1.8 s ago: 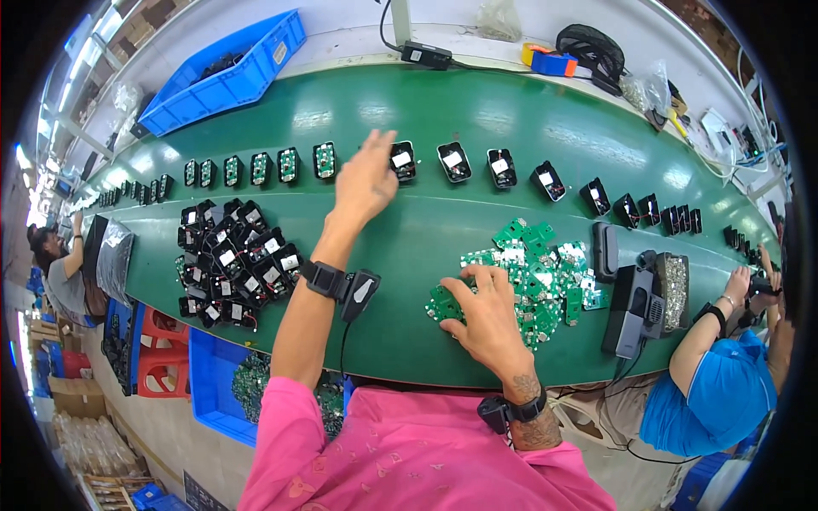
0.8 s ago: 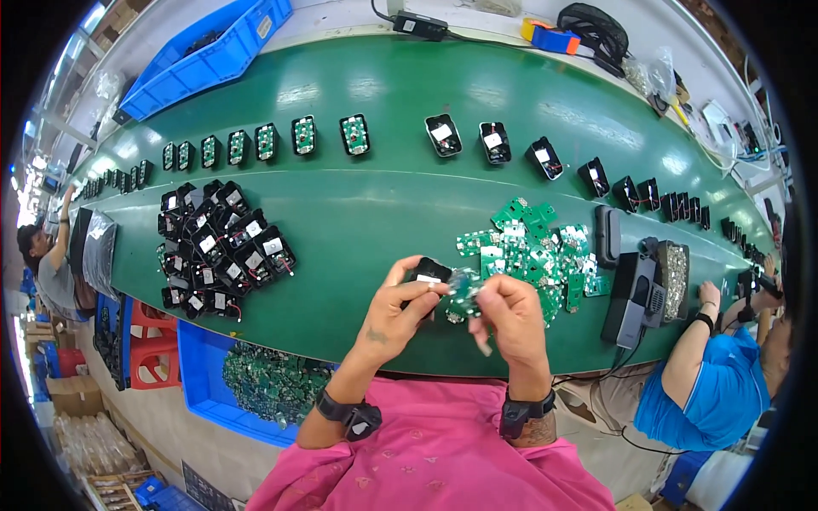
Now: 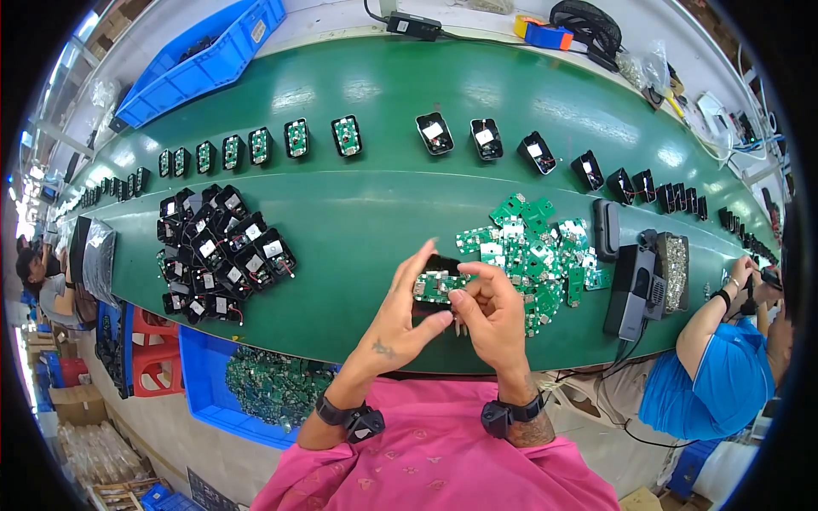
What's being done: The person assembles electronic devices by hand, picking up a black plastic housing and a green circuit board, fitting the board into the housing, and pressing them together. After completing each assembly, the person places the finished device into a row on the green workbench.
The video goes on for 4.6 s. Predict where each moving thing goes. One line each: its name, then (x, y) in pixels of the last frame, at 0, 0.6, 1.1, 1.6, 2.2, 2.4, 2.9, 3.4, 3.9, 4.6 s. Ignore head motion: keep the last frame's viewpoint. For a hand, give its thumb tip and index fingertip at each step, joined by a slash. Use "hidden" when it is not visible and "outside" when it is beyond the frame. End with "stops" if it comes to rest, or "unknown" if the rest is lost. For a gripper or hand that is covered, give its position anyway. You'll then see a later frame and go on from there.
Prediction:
black plastic housing: (436, 281) (434, 288) (421, 265) (421, 270) (418, 271) (410, 267) (417, 272) (417, 279) (414, 276) (407, 241)
green circuit board: (440, 287) (434, 290) (426, 284) (430, 288) (431, 282) (422, 279) (418, 286) (416, 307) (413, 276) (408, 238)
left hand: (441, 306)/(440, 254) (445, 305)/(440, 258) (417, 295)/(406, 249) (414, 300)/(423, 260) (415, 304)/(425, 263) (407, 292)/(407, 255) (419, 304)/(410, 255) (421, 294)/(419, 257) (412, 284)/(406, 251) (390, 226)/(383, 207)
right hand: (454, 294)/(460, 272) (443, 292)/(442, 281) (437, 301)/(440, 296) (435, 308)/(443, 304) (434, 301)/(437, 298) (426, 293)/(430, 291) (425, 293)/(431, 300) (431, 307)/(440, 320) (429, 285)/(444, 297) (425, 240)/(423, 216)

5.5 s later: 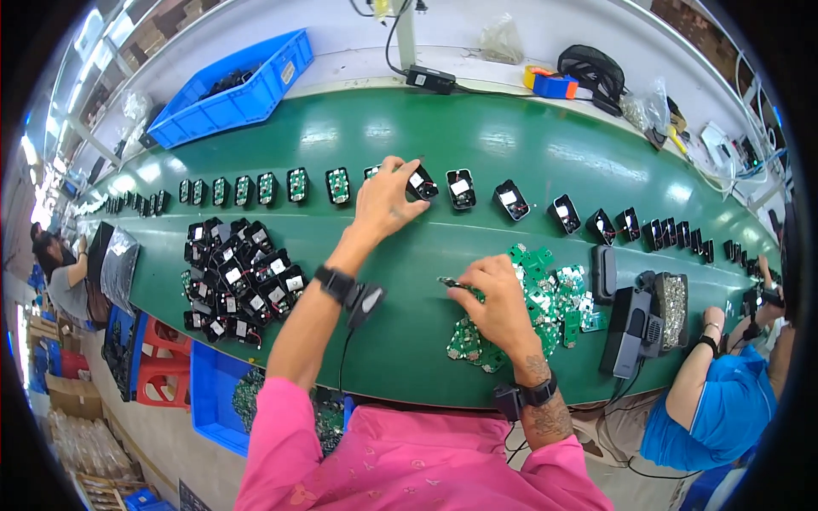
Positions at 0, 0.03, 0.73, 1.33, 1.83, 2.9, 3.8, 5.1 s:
black plastic housing: (422, 183) (424, 184) (432, 283) (439, 289) (439, 293) (441, 295) (453, 308) (431, 286)
green circuit board: (454, 284) (458, 282) (482, 287) (439, 317) (446, 308) (444, 306) (447, 312) (431, 312)
left hand: (419, 206)/(413, 162) (423, 210)/(417, 165) (438, 313)/(448, 304) (440, 320)/(451, 304) (440, 319)/(450, 301) (453, 321)/(445, 277) (457, 319)/(458, 288) (420, 321)/(430, 279)
right hand: (456, 300)/(461, 288) (460, 297)/(465, 286) (480, 295)/(481, 292) (452, 310)/(449, 292) (456, 302)/(457, 288) (453, 302)/(455, 290) (450, 313)/(447, 305) (440, 324)/(444, 321)

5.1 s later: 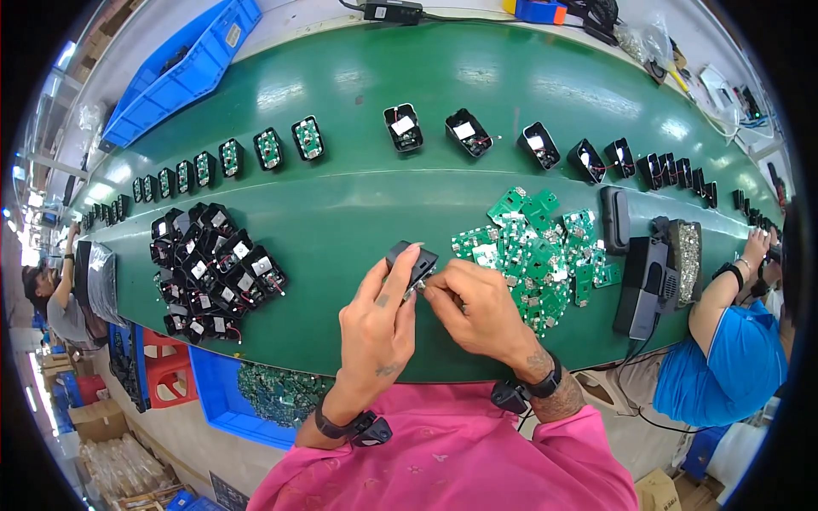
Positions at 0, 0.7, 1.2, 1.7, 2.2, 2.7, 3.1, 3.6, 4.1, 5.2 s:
black plastic housing: (410, 264) (407, 261) (413, 264) (423, 265) (422, 259) (423, 266) (426, 271) (442, 275) (444, 272) (447, 259)
green circuit board: (417, 285) (411, 277) (406, 286) (424, 292) (427, 272) (422, 266) (425, 267) (443, 271) (437, 280) (443, 261)
left hand: (406, 296)/(411, 246) (404, 284)/(403, 240) (417, 292)/(411, 243) (415, 283)/(421, 238) (414, 283)/(410, 227) (412, 262)/(414, 235) (415, 260)/(413, 234) (424, 265)/(418, 236) (406, 249)/(412, 214) (407, 244)/(418, 248)
right hand: (430, 296)/(435, 293) (425, 286)/(430, 281) (421, 294)/(429, 289) (433, 287)/(447, 291) (438, 274)/(449, 284) (432, 269)/(432, 228) (436, 265)/(434, 224) (441, 264)/(434, 235) (421, 317)/(456, 228) (443, 309)/(449, 226)

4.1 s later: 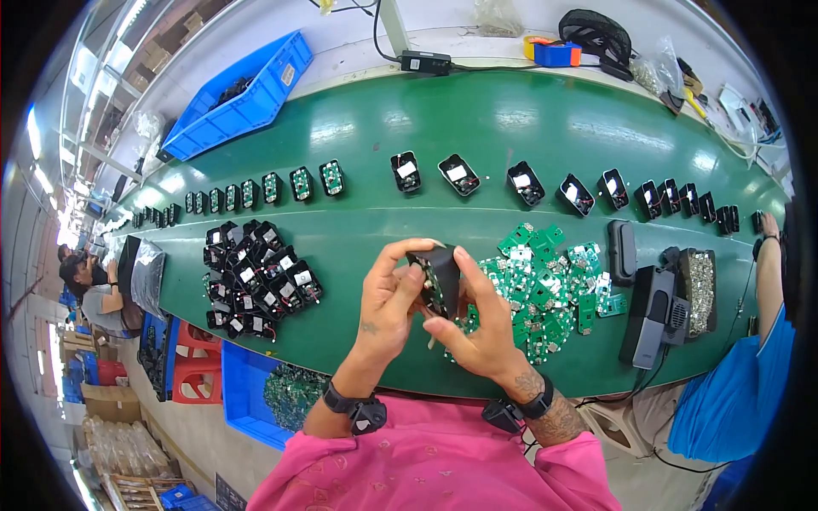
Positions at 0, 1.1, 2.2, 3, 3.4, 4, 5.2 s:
black plastic housing: (437, 280) (438, 273) (355, 168) (348, 166) stops
black plastic housing: (405, 171) (405, 171) (405, 171) (382, 170) (427, 282) (440, 296) (422, 303)
green circuit board: (428, 284) (430, 272) (354, 165) stops
green circuit board: hidden (465, 346) (465, 346) (445, 335) (427, 344) (426, 328) (409, 314)
left hand: (416, 266)/(424, 240) (421, 266)/(432, 271) (351, 166)/(346, 157) (400, 191)/(378, 149) (445, 306)/(426, 252) (436, 342)/(449, 311) (435, 329)/(434, 284)
right hand: (425, 325)/(457, 251) (445, 319)/(454, 250) (464, 372)/(476, 344) (460, 363)/(466, 350) (441, 373)/(442, 300) (424, 351)/(433, 322) (456, 321)/(462, 302)

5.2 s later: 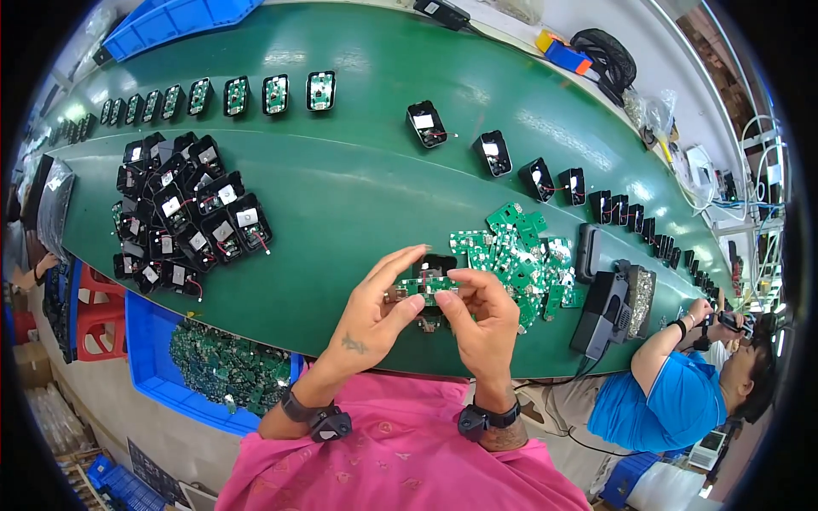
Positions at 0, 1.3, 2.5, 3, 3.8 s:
black plastic housing: (435, 276) (421, 278) (376, 251) (382, 257) (383, 254)
green circuit board: (427, 290) (414, 306) (375, 273) (382, 277) (387, 274)
left hand: (419, 302)/(421, 250) (405, 313)/(414, 267) (391, 282)/(374, 226) (389, 291)/(397, 231) (375, 279)/(376, 230)
right hand: (442, 296)/(451, 275) (429, 321)/(434, 321) (427, 280)/(435, 274) (405, 282)/(413, 288) (402, 276)/(413, 291)

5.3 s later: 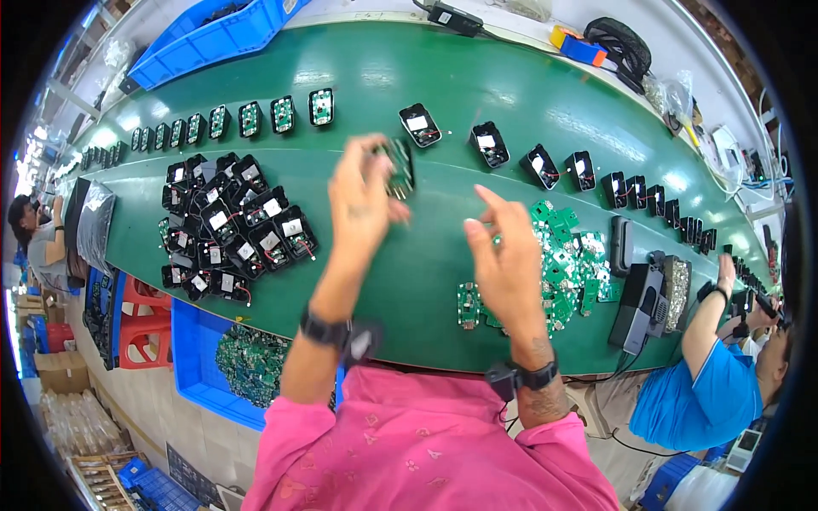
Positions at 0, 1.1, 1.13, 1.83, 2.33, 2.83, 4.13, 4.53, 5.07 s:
black plastic housing: (397, 167) (366, 108) stops
black plastic housing: (421, 125) (466, 257) (466, 264) (423, 269) (431, 271) (451, 276) (462, 278) (466, 285) (460, 271)
green circuit board: (395, 169) (366, 108) stops
green circuit board: (469, 305) (487, 291) (487, 288) (510, 292) (463, 303) (460, 297) (463, 298) (465, 304) (463, 288)
left hand: (382, 161)/(386, 148) (461, 291)/(465, 226) (463, 294)/(468, 230) (450, 295)/(447, 288) (451, 298)/(450, 295) (460, 319)/(438, 249) (454, 308)/(457, 266) (452, 316)/(472, 277) (454, 298)/(466, 261)
right hand: (473, 226)/(481, 190) (484, 301)/(487, 288) (485, 302)/(488, 291) (519, 290)/(506, 285) (476, 301)/(468, 280) (474, 298)/(473, 275) (473, 313)/(477, 311) (475, 323)/(478, 322) (469, 303)/(473, 301)

